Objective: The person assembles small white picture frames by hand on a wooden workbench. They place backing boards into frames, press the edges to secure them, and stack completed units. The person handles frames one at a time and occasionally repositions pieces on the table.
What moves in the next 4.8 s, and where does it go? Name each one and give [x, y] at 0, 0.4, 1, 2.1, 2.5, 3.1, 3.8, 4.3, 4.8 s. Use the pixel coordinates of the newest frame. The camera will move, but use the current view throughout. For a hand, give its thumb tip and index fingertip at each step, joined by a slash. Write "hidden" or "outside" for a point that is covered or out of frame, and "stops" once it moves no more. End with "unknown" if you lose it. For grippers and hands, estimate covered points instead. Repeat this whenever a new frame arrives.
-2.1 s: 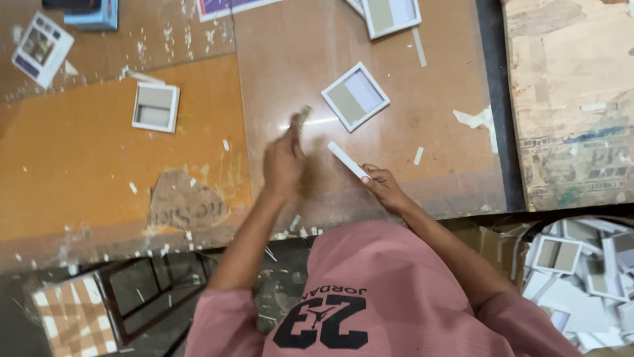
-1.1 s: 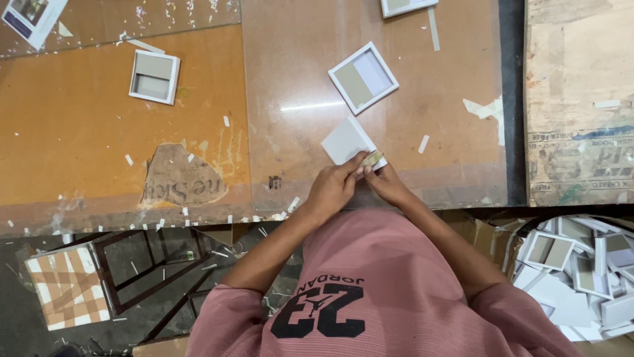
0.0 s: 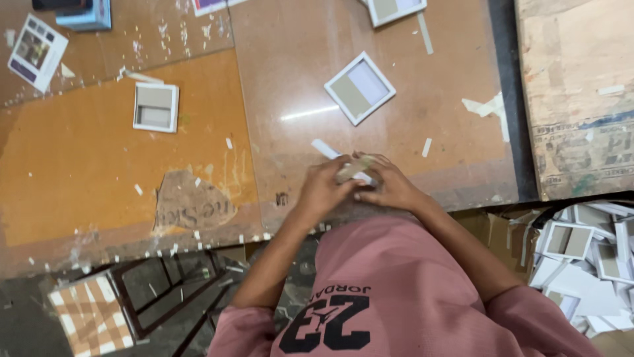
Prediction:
flat wooden creasing stick: [347, 173] [348, 158] [358, 178] [327, 165] [331, 178] [332, 185] [311, 201] [308, 154] [309, 154]
small white square frame: [341, 163] [355, 160] [342, 157] [348, 156] [326, 160] [315, 157] [311, 162] [524, 140] hidden
left hand: [357, 179]/[350, 156] [347, 164]/[347, 139] [367, 188]/[359, 164] [338, 174]/[342, 162] [330, 182]/[337, 172] [331, 187]/[331, 179] [307, 189]/[306, 185] [312, 170]/[302, 154] [307, 159]/[303, 154]
right hand: [359, 192]/[355, 156] [362, 178]/[354, 160] [356, 199]/[347, 159] [357, 193]/[370, 137] [355, 193]/[331, 145] [341, 182]/[327, 130] [338, 181]/[324, 132] [503, 175]/[573, 144] [496, 150]/[531, 138]

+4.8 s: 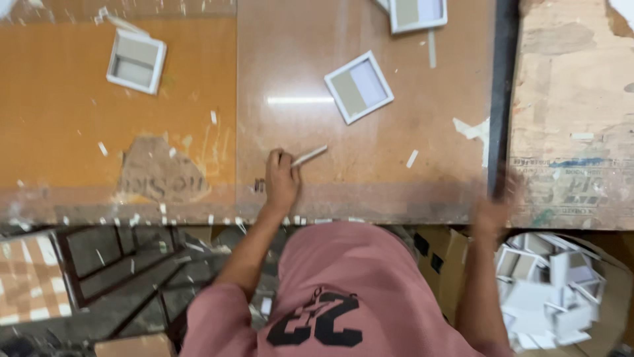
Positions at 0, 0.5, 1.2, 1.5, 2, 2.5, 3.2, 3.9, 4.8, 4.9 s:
flat wooden creasing stick: [300, 160] [297, 141] [314, 148] [316, 168] [318, 154] [300, 198] [347, 199] [332, 172] [328, 178] [335, 186]
small white square frame: [359, 87] [334, 137] [351, 171] [353, 168] [356, 175] [358, 165] [331, 146] [348, 164] [337, 175] [335, 169]
left hand: [297, 165]/[294, 159] [297, 149]/[302, 127] [312, 148]/[320, 137] [316, 174]/[328, 165] [327, 155]/[331, 146] [293, 206]/[300, 194] [352, 207]/[353, 194] [336, 177]/[348, 153] [318, 186]/[331, 166] [328, 194]/[341, 174]
right hand: [475, 181]/[506, 174] [340, 146]/[339, 125] [342, 179]/[342, 161] [345, 182]/[344, 165] [356, 190]/[344, 185] [347, 175]/[344, 164] [346, 122]/[341, 120] [353, 144]/[345, 147] [343, 144]/[331, 153] [342, 143]/[336, 155]

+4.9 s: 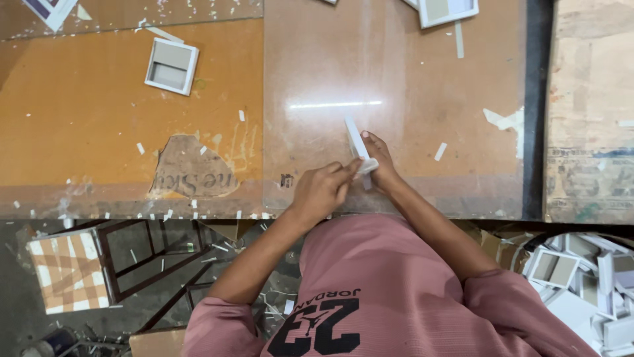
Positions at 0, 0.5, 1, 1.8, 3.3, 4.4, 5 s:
flat wooden creasing stick: [355, 172] [359, 178] [304, 114] [344, 138] [345, 194] [355, 183] [285, 113]
small white square frame: [358, 150] [355, 162] [357, 166] [344, 179] [353, 160] [345, 156] [337, 158]
left hand: [347, 180]/[362, 160] [349, 185]/[365, 168] [304, 116]/[308, 107] [360, 149]/[341, 131] [340, 199]/[350, 191] [350, 189]/[361, 175] [301, 125]/[287, 119]
right hand: [364, 130]/[357, 143] [360, 147]/[358, 164] [355, 159]/[356, 167] [358, 161]/[345, 162] [351, 154]/[341, 144] [350, 182]/[344, 169] [344, 180]/[342, 168]

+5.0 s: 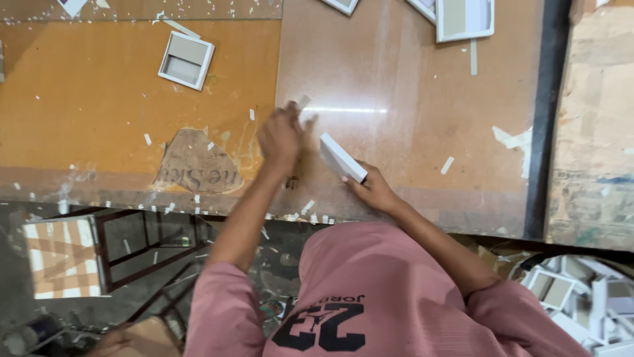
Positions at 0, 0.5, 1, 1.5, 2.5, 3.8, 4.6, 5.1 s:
flat wooden creasing stick: [295, 109] [340, 143] [324, 176] [330, 203] [296, 228] [345, 167] [331, 137] [306, 135]
small white square frame: [343, 159] [349, 170] [343, 168] [344, 173] hidden hidden hidden hidden
small white square frame: [465, 13] [465, 13] [465, 13] [465, 13] [446, 37] [368, 158] [366, 148] [369, 157]
left hand: [311, 123]/[297, 116] [341, 151]/[345, 139] [329, 181]/[328, 182] [322, 210]/[338, 199] [305, 228]/[306, 213] [340, 181]/[344, 166] [333, 138]/[338, 123] [320, 128]/[323, 118]
right hand: [347, 182]/[346, 170] [351, 209]/[369, 151] [349, 206]/[367, 155] [358, 205]/[377, 161] [414, 52]/[432, 43] [379, 141]/[373, 142] [385, 121]/[369, 131] [376, 128]/[368, 139]

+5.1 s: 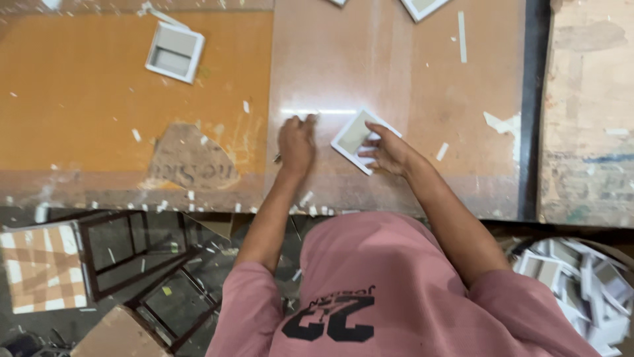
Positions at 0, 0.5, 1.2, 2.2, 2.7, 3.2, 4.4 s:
flat wooden creasing stick: [301, 132] [312, 158] [363, 144] [329, 168] [347, 140] [364, 169] [368, 171]
small white square frame: [366, 142] [371, 150] [376, 160] [375, 165] [367, 168] [367, 169] [361, 153]
left hand: [315, 125]/[317, 115] [323, 167]/[332, 158] [371, 132]/[369, 120] [329, 178]/[340, 167] [348, 142]/[349, 125] [356, 173]/[374, 149] [364, 178]/[374, 163]
right hand: [369, 123]/[362, 135] [367, 124]/[369, 138] [348, 190]/[357, 176] [365, 197]/[357, 184] [370, 156]/[355, 164] [361, 163]/[356, 157] [370, 172]/[361, 163]

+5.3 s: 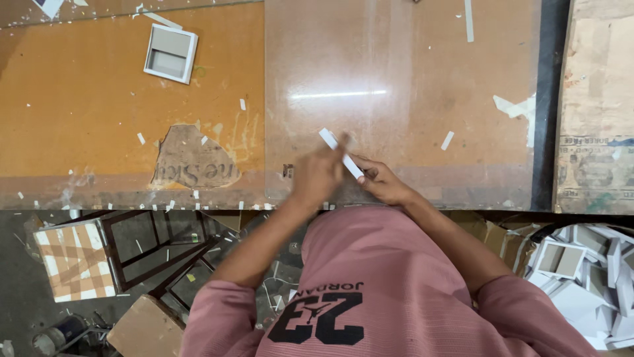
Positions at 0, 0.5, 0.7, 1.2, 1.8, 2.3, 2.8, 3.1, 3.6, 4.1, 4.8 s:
flat wooden creasing stick: [338, 149] [258, 123] [304, 139] [356, 172] [363, 172] [329, 132] [351, 161] [351, 133] [361, 170] [369, 186] [317, 127]
small white square frame: [342, 155] [333, 166] [339, 157] [347, 152] [346, 147] [350, 147] [373, 154] [368, 158] [363, 155] [360, 158] [369, 150]
left hand: [338, 158]/[348, 134] [265, 124]/[260, 105] [306, 144]/[309, 125] [355, 179]/[361, 165] [351, 178]/[360, 165] [337, 136]/[336, 122] [352, 163]/[356, 144] [346, 139]/[357, 119] [354, 181]/[370, 163] [361, 193]/[371, 186] [330, 124]/[336, 118]
right hand: [360, 180]/[347, 159] [358, 179]/[344, 173] [357, 182]/[349, 171] [356, 185]/[349, 164] [358, 183]/[351, 154] [359, 178]/[353, 164] [372, 168]/[366, 152] [377, 152]/[364, 161] [373, 156]/[366, 164] [370, 155]/[365, 169] [402, 143]/[393, 144]

